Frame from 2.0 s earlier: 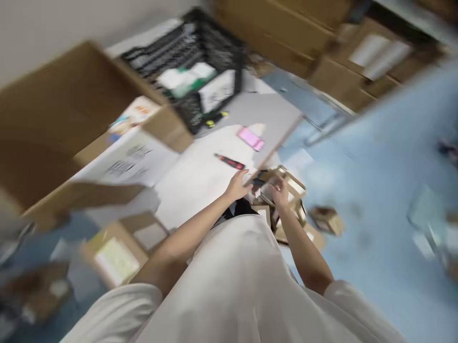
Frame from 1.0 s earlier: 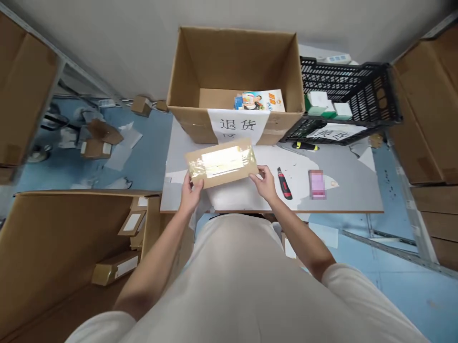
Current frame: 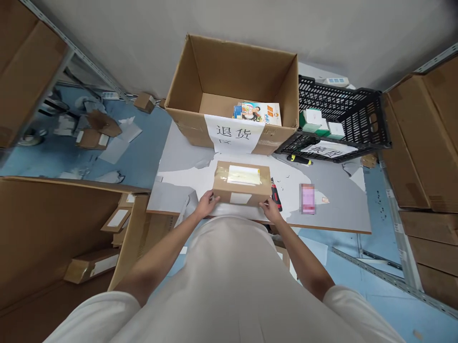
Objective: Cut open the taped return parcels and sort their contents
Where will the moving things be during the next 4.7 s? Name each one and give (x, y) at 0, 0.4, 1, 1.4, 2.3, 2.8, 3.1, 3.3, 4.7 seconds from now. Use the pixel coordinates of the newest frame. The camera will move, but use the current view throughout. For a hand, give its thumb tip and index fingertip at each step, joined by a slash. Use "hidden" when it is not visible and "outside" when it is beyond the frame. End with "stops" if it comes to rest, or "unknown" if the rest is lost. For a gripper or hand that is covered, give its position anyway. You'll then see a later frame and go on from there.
red and black utility knife: (276, 195) (276, 195) (276, 195) (276, 195) (276, 195) (276, 195) (276, 195) (276, 195) (280, 167)
left hand: (220, 197)/(219, 192) (216, 190)/(216, 194) (214, 208)/(214, 198) (215, 198)/(213, 195) (215, 204)/(216, 200) (215, 188)/(214, 193) (211, 206)/(210, 196) (217, 209)/(215, 200) (231, 198)/(234, 189)
right hand: (260, 203)/(260, 198) (264, 191)/(261, 198) (257, 213)/(257, 200) (267, 196)/(264, 199) (259, 209)/(259, 201) (262, 190)/(260, 196) (263, 209)/(264, 196) (258, 212)/(260, 197) (277, 178)/(279, 163)

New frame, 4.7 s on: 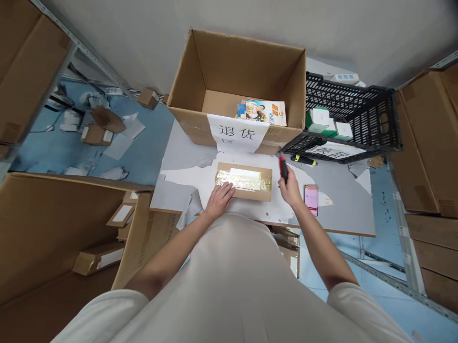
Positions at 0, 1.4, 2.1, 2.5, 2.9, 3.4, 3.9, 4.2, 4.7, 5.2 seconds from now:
red and black utility knife: (283, 169) (282, 191) (290, 195) (289, 202) (287, 218) (281, 194) (274, 190) (266, 218) (277, 180) (280, 195)
left hand: (232, 199)/(236, 190) (233, 200)/(237, 193) (242, 202)/(240, 169) (243, 202)/(239, 172) (244, 202)/(239, 171) (221, 168)/(223, 167) (228, 199)/(224, 196) (241, 164)/(242, 151) (220, 191)/(210, 187) (234, 208)/(231, 174)
right hand: (280, 180)/(282, 165) (303, 196)/(278, 189) (288, 202)/(288, 192) (287, 211)/(284, 199) (289, 228)/(286, 216) (278, 191)/(276, 191) (272, 193)/(270, 190) (266, 216)/(265, 216) (278, 179)/(273, 177) (280, 203)/(279, 192)

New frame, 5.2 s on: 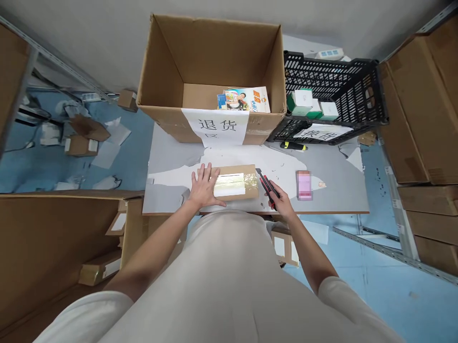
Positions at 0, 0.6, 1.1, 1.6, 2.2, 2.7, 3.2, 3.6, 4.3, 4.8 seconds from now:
small taped cardboard parcel: (230, 183) (230, 183) (230, 185) (229, 184) (232, 176) (233, 176) (228, 197) (228, 178) stops
red and black utility knife: (267, 185) (271, 193) (272, 210) (262, 186) (262, 174) (262, 191) (261, 180) (260, 171) (216, 174) (261, 180)
left hand: (225, 204)/(219, 169) (226, 202)/(217, 168) (226, 203)/(218, 169) (213, 204)/(204, 189) (209, 182)/(210, 178) (210, 194)/(208, 188) (202, 196)/(202, 203) (212, 185)/(208, 175) (220, 194)/(224, 185) (220, 193)/(225, 185)
right hand: (270, 192)/(270, 181) (276, 202)/(271, 189) (278, 217)/(277, 204) (262, 190)/(263, 189) (263, 178)/(263, 177) (262, 195)/(261, 193) unknown

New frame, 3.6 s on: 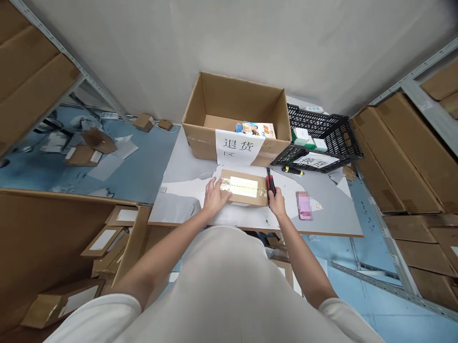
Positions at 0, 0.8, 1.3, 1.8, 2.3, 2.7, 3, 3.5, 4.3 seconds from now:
red and black utility knife: (270, 184) (232, 183) (270, 191) (289, 199) (281, 198) (283, 209) (293, 218) (274, 182) (271, 203)
left hand: (229, 192)/(226, 184) (234, 202)/(238, 195) (234, 202)/(238, 195) (239, 206)/(241, 182) (242, 203)/(239, 177) (242, 204)/(239, 177) (242, 202)/(238, 177) (224, 187)/(224, 189) (236, 172)/(232, 166)
right hand: (272, 191)/(272, 189) (241, 188)/(234, 181) (280, 193)/(271, 189) (292, 202)/(296, 193) (282, 204)/(282, 195) (285, 217)/(282, 206) (291, 223)/(290, 214) (272, 185)/(271, 184) (272, 204)/(270, 206)

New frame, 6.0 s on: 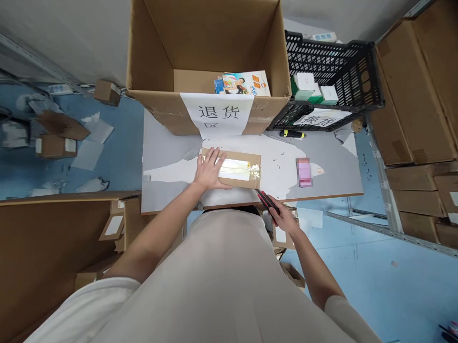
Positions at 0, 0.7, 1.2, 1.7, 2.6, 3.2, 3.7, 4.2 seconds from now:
red and black utility knife: (268, 202) (268, 171) (265, 188) stops
left hand: (230, 185)/(225, 154) (233, 183)/(227, 158) (231, 184)/(232, 176) (229, 184)/(225, 165) (230, 179)/(226, 177) (214, 193)/(196, 159) (213, 194)/(192, 163) (216, 191)/(189, 164)
right hand: (269, 209)/(267, 195) (264, 179)/(269, 171) (238, 162)/(232, 150) (237, 151)/(234, 145) (242, 170)/(242, 171) (251, 178)/(257, 154) (231, 175)/(241, 156) (237, 163)/(245, 149)

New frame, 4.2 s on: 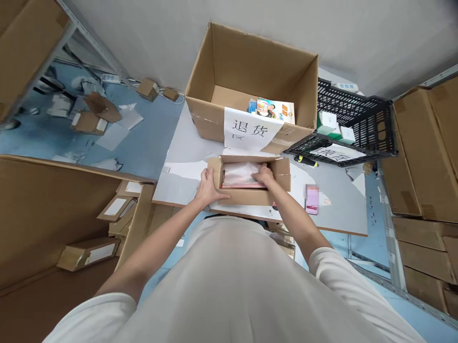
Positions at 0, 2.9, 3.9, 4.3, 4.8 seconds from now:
small taped cardboard parcel: (245, 179) (239, 193) stops
book with American flag cover: (243, 178) (284, 186) (270, 203) (267, 187) (267, 184)
white foam wrapping sheet: (242, 173) hidden (185, 173) stops
right hand: (252, 175)/(261, 165) (294, 197)/(296, 188) (325, 170)/(301, 162) (298, 162)/(293, 158) (291, 157)/(287, 154)

